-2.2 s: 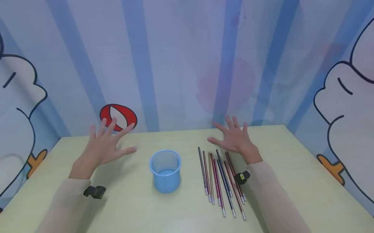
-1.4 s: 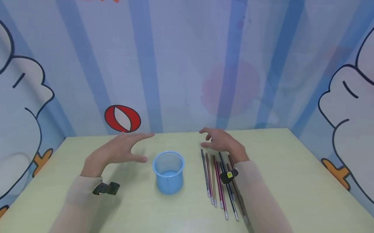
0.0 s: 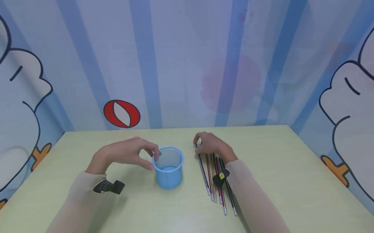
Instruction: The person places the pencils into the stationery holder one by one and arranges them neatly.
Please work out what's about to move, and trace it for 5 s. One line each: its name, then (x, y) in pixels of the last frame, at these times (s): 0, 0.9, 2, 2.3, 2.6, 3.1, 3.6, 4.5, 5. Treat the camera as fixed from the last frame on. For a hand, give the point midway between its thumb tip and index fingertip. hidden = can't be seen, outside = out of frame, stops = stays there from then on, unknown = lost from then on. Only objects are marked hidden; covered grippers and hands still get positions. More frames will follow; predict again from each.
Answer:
dark blue striped pencil: (203, 170) (193, 141) (167, 157) stops
right hand: (195, 144) (193, 114) (166, 131) (162, 133) (162, 134) (168, 128) (187, 129) (200, 147) (200, 151)

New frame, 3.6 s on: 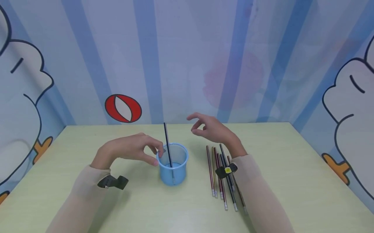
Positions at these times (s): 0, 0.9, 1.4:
right hand: (189, 125) (202, 143) (201, 147)

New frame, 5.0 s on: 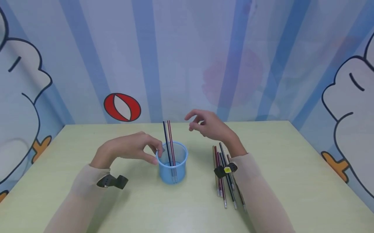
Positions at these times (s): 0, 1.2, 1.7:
right hand: (187, 122) (208, 143) (200, 148)

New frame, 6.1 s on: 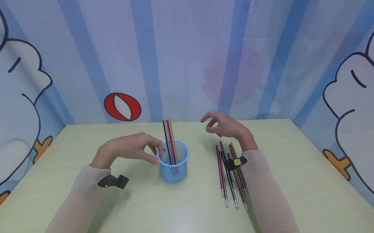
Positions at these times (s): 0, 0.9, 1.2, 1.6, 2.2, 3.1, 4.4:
red striped pencil: (220, 171) (220, 171) (222, 172) (221, 167) (211, 148) (203, 122) (177, 147)
right hand: (202, 126) (210, 145) (209, 145) (206, 141) (205, 120) (212, 96) (175, 122)

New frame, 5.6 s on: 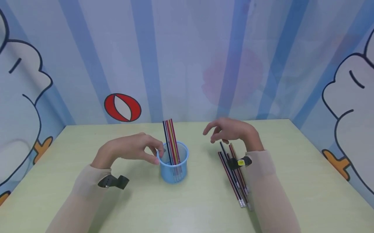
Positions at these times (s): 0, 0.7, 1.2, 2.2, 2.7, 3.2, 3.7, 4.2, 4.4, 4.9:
red striped pencil: (230, 179) (230, 179) (223, 182) (190, 150) (191, 135) (184, 142) (179, 147) (176, 148) stops
right hand: (206, 136) (211, 149) (205, 154) (200, 121) (203, 106) (184, 114) (176, 121) (199, 116) (205, 122) (214, 139)

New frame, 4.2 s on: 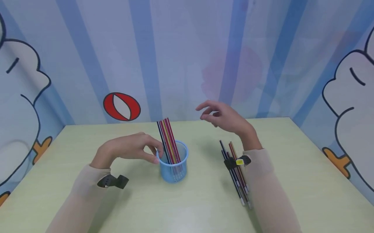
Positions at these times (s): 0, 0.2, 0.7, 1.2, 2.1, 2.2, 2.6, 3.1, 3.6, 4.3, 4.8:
dark blue striped pencil: (233, 178) (233, 178) (233, 178) (233, 178) (222, 176) (219, 174) (208, 166) (195, 142) (190, 128) (176, 147) (173, 147)
right hand: (198, 114) (205, 121) (214, 137) (216, 145) (201, 151) (199, 149) (196, 136) (201, 112) (202, 101) (178, 120) (171, 124)

